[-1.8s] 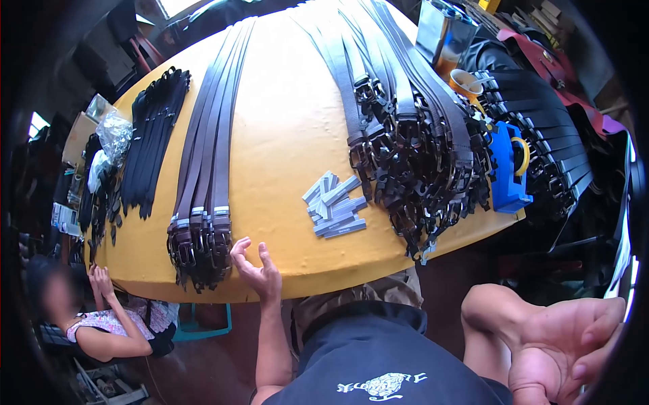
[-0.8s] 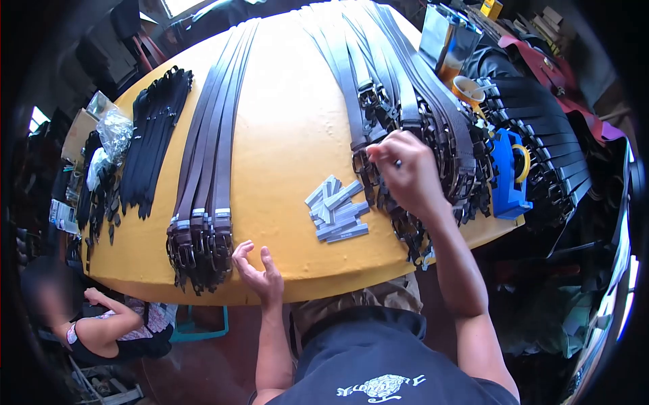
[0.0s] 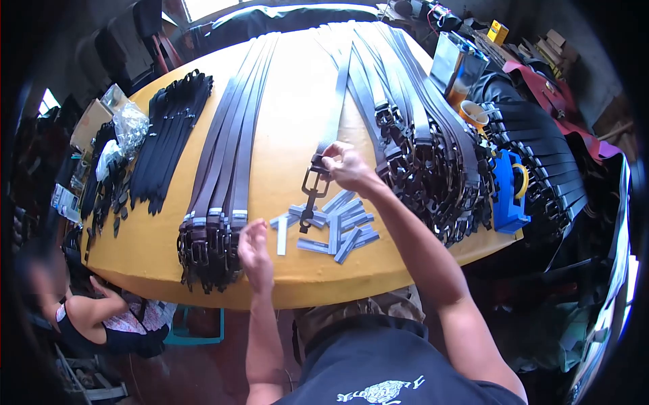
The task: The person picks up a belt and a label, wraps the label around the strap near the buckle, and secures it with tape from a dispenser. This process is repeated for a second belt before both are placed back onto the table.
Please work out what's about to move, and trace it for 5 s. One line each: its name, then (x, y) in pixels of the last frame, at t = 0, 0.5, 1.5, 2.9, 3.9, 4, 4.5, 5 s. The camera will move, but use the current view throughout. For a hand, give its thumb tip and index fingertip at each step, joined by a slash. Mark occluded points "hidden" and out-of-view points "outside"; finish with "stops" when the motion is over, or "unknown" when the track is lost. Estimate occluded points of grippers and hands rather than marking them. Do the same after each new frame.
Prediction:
brown leather belt with buckle: (334, 113) (333, 118) (292, 163) (324, 202) stops
left hand: (262, 229)/(261, 222) (335, 241)/(296, 220) (272, 226)/(278, 220) (333, 279)/(328, 258) (328, 276)/(322, 263) stops
right hand: (324, 159)/(323, 162) (330, 150)/(329, 150) (314, 227)/(310, 228) (345, 266)/(344, 261) (341, 268)/(339, 267) stops

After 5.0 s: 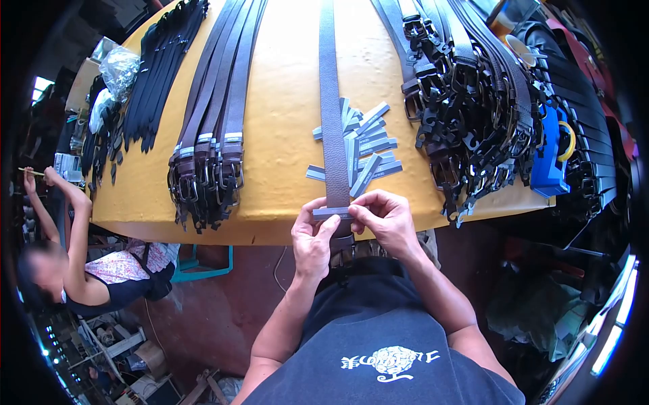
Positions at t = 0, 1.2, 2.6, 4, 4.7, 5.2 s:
grey paper label: (331, 213) (329, 214) (323, 215) (317, 213) (325, 215) (346, 213)
left hand: (335, 217)/(329, 199) (334, 218)/(328, 201) (327, 218)/(324, 199) (318, 219)/(306, 216) (320, 220)/(316, 214) (333, 224)/(341, 213)
right hand: (353, 208)/(353, 207) (353, 210)/(362, 206) (339, 213)/(338, 216) (329, 215)/(332, 219) (334, 216)/(337, 218) (354, 206)/(359, 212)

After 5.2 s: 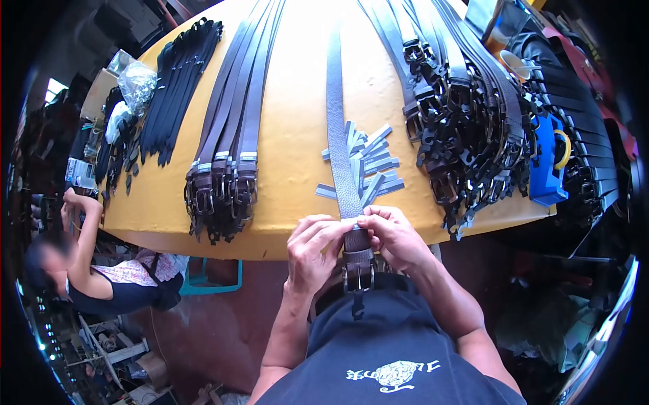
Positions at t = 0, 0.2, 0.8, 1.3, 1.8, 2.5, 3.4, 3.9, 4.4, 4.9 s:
brown leather belt with buckle: (338, 142) (336, 139) (342, 113) (342, 115) (343, 115) (344, 119) (343, 113) stops
grey paper label: (351, 225) (354, 222) (349, 207) (349, 210) (350, 217) (351, 218) (350, 214) stops
left hand: (340, 236)/(346, 224) (344, 228)/(350, 221) (340, 200)/(333, 189) (347, 212)/(341, 205) (347, 216)/(341, 211) (351, 222)/(345, 217) (348, 216)/(350, 211) (348, 209)/(348, 208) stops
right hand: (358, 218)/(363, 224) (362, 215)/(367, 225) (357, 205)/(358, 200) (356, 210)/(357, 202) (357, 215)/(355, 214) (355, 219)/(355, 221) (357, 205)/(357, 206) stops

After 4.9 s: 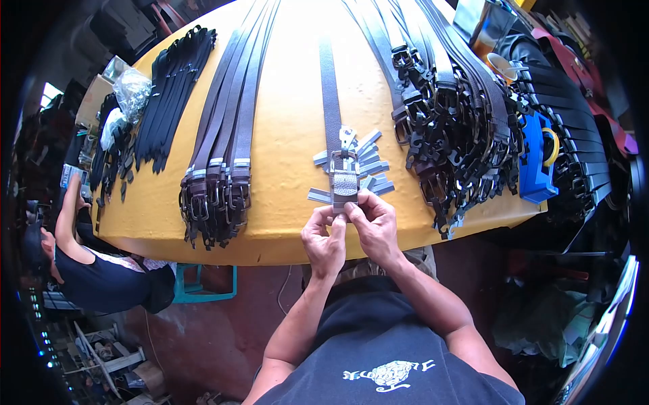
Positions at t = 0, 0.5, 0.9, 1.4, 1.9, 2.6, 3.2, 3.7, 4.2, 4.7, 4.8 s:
brown leather belt with buckle: (332, 117) (331, 116) (336, 116) (343, 106) (342, 106) (343, 113) (329, 120) (324, 126) stops
grey paper label: (341, 213) (337, 212) (328, 218) (327, 220) (327, 219) (328, 219) (336, 215) stops
piece of clear tape: hidden hidden hidden hidden hidden (550, 194) (436, 217) (338, 215) stops
left hand: (340, 212)/(341, 209) (333, 212)/(338, 210) (325, 221)/(326, 214) (322, 221)/(326, 217) (321, 221)/(325, 217) (322, 220)/(326, 215) (332, 220)/(333, 213) (336, 219)/(335, 214) (340, 221)/(338, 215) stops
right hand: (348, 205)/(349, 208) (345, 208)/(343, 207) (552, 187)/(546, 202) (557, 186)/(554, 187) (557, 189)/(555, 192) (550, 194)/(546, 201) (438, 224)/(444, 201) (344, 216)/(344, 197) (344, 213)/(339, 192) stops

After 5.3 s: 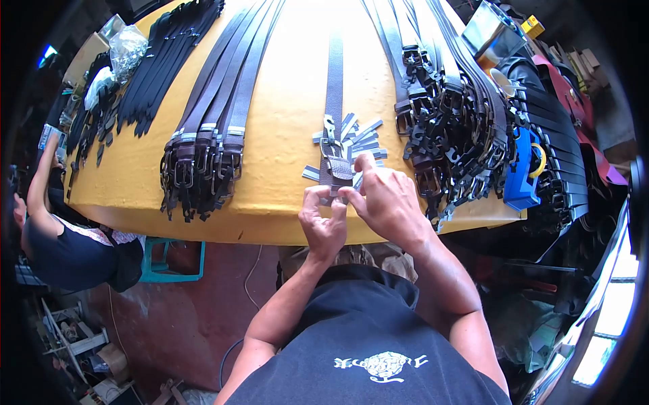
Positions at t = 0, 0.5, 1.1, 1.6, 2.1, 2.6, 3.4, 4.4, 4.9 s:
brown leather belt with buckle: (333, 105) (337, 101) (340, 102) (349, 101) (348, 101) (350, 102) (356, 101) (345, 158) (342, 157)
grey paper label: (339, 196) (333, 196) (338, 194) (347, 192) (344, 193) (351, 192) (353, 208) (342, 243) (340, 241)
left hand: (338, 200)/(334, 194) (330, 198)/(331, 193) (337, 189)/(338, 190) (346, 195)/(348, 190) (340, 191)/(338, 198) (345, 188)/(341, 195) (345, 208)/(345, 199) (326, 253)/(327, 234) (326, 257)/(321, 232)
right hand: (351, 190)/(361, 169) (342, 194)/(354, 178) (349, 195)/(356, 189) (355, 193)/(363, 182) (353, 192)/(363, 189) (361, 186)/(371, 183) (368, 194)/(373, 163) (354, 264)/(356, 237) (352, 268)/(354, 239)

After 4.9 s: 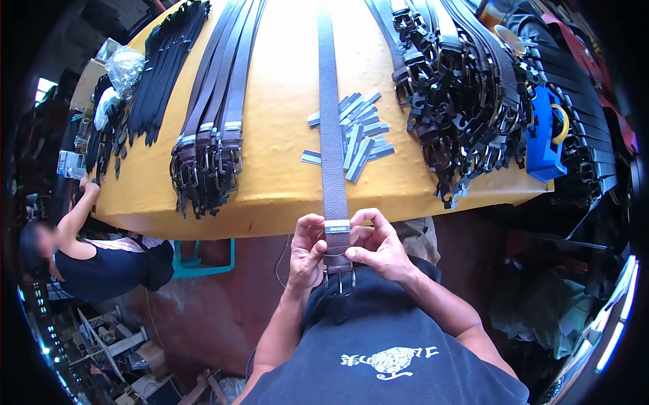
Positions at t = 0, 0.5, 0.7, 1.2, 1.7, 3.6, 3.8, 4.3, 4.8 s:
brown leather belt with buckle: (331, 138) (329, 139) (330, 138) (330, 138) (330, 136) (177, 38) (196, 54) (173, 82) (186, 68)
grey paper label: (337, 226) (336, 225) (336, 225) (338, 232) (334, 236) (126, 118) (149, 117) (167, 147) (170, 148)
left hand: (322, 244)/(319, 218) (319, 244)/(320, 222) (319, 244)/(320, 223) (323, 243)/(320, 230) (316, 242)/(317, 226) (115, 143)/(125, 134) (141, 137)/(147, 132) (164, 166)/(164, 160) (170, 172)/(155, 170)

